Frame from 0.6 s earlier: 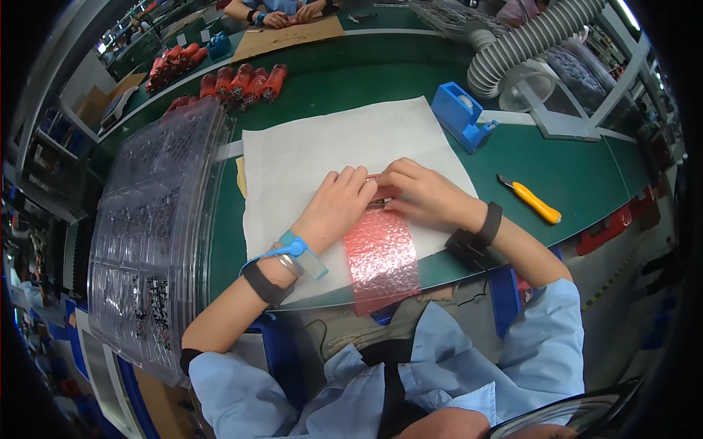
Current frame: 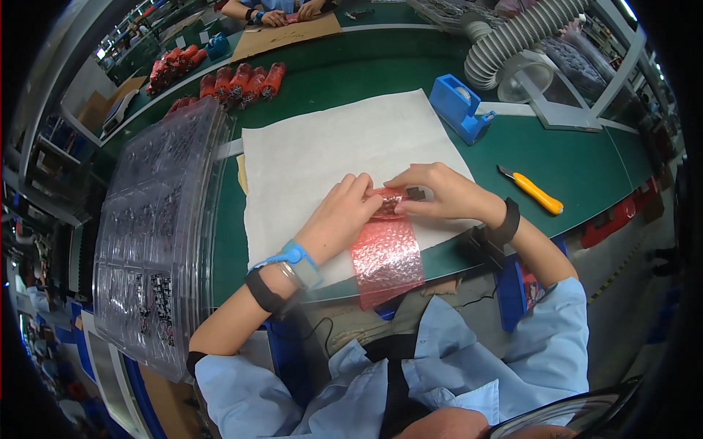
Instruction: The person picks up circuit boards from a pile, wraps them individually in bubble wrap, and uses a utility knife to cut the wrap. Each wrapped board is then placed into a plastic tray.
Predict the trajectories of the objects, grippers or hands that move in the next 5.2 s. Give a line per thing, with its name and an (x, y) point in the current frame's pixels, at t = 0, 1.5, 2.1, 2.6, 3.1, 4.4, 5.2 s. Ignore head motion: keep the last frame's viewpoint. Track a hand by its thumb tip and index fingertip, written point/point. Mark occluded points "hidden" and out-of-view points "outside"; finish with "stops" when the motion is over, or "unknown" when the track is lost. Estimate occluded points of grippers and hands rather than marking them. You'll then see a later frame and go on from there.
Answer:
circuit board rolled in pink bubble wrap: (388, 202) (379, 160) stops
pink bubble wrap strip: (388, 260) (399, 241) (394, 246) (402, 244) (409, 242) (403, 244) (399, 244)
yellow utility knife: (534, 192) (534, 192) (534, 192) (522, 185) (503, 182) (405, 181) (512, 183)
left hand: (369, 220)/(369, 209) (369, 181)/(372, 167) (359, 200)/(362, 184) (367, 221)/(367, 183) (376, 220)/(376, 180) (373, 230)/(375, 183) (367, 225)/(377, 178)
right hand: (402, 200)/(392, 178) (403, 253)/(380, 234) (395, 256)/(376, 233) (512, 203)/(512, 175) (505, 195)/(504, 177) (423, 188)/(414, 174) (518, 195)/(521, 178)

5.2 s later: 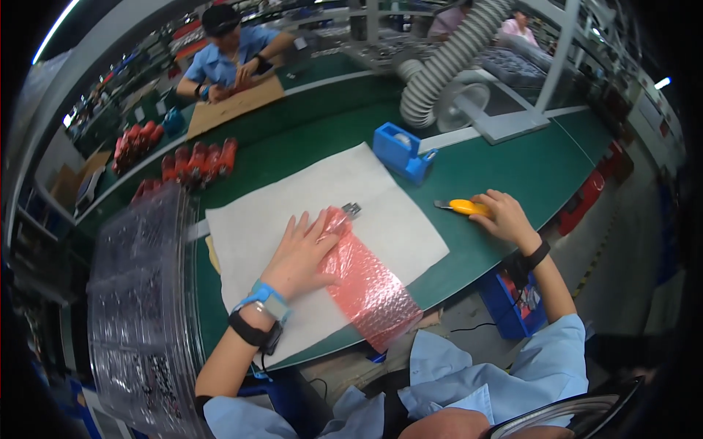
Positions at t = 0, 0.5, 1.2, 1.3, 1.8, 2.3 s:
circuit board rolled in pink bubble wrap: (333, 221) (327, 219) (339, 221) (346, 219) (341, 200) (254, 140)
left hand: (335, 281)/(335, 236) (326, 252)/(322, 214) (341, 241)/(331, 210) (346, 239)/(335, 209) (340, 220)/(330, 193) (261, 167)/(251, 137)
right hand: (475, 217)/(475, 200) (360, 296)/(347, 268) (356, 316)/(338, 278) (356, 314)/(341, 273) (356, 312)/(346, 262) (361, 318)/(350, 270)

